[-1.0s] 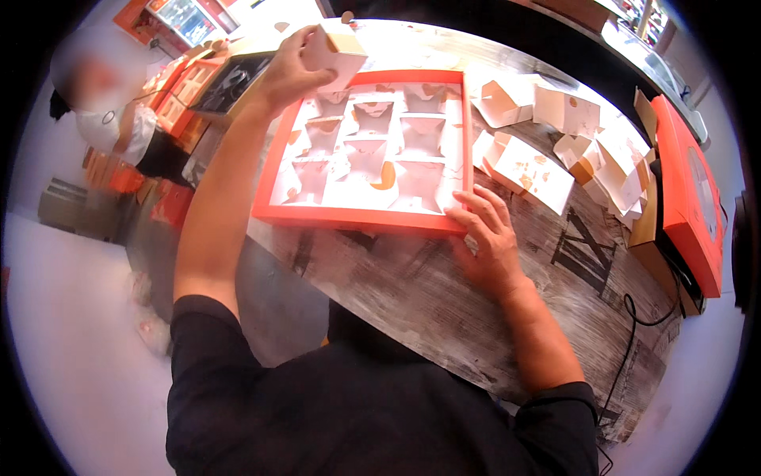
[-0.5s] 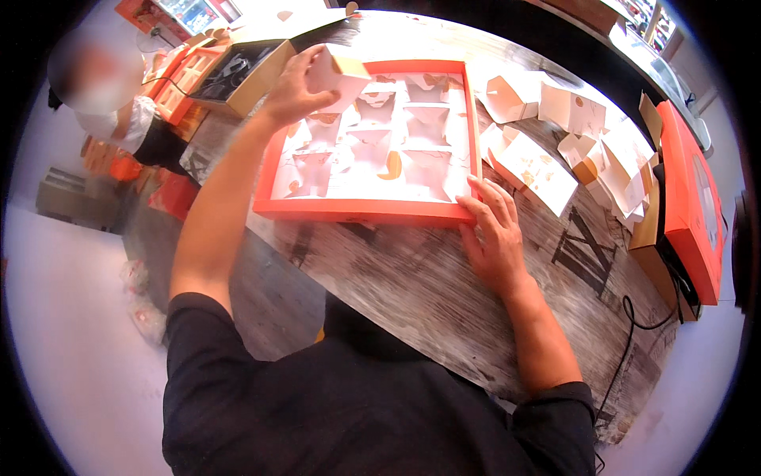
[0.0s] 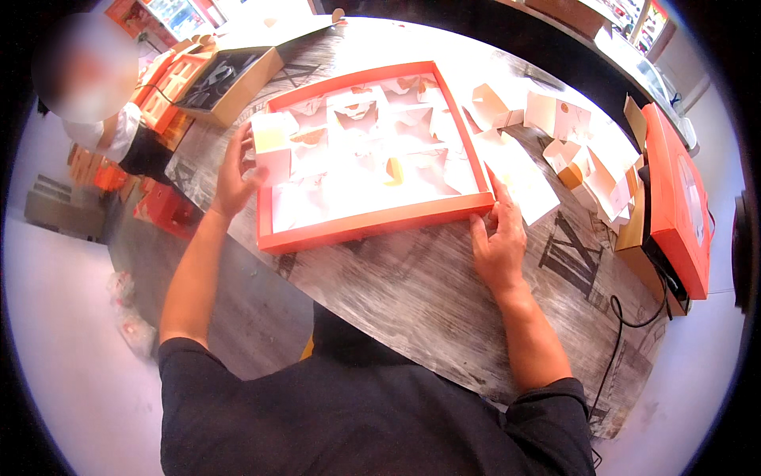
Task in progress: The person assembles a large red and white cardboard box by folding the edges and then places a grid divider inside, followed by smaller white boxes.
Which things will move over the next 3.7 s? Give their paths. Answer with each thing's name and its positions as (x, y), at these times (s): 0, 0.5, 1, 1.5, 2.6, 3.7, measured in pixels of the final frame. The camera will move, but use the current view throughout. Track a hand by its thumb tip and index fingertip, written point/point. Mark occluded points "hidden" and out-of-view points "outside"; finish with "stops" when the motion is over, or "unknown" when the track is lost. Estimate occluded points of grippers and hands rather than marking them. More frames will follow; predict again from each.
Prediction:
large red box tray with white grid divider: (361, 155) (335, 169) (341, 181) (335, 174) (352, 161) (353, 163)
small white and orange cube box: (271, 148) (263, 201) (375, 274) (255, 187) (296, 103) (303, 120)
left hand: (271, 167)/(252, 121) (279, 232)/(228, 192) (377, 317)/(341, 236) (265, 217)/(225, 161) (291, 124)/(272, 70) (300, 138)/(313, 102)
right hand: (477, 220)/(499, 178) (436, 259)/(462, 194) (439, 265)/(469, 187) (442, 251)/(458, 202) (459, 239)/(458, 224) (448, 233)/(467, 219)

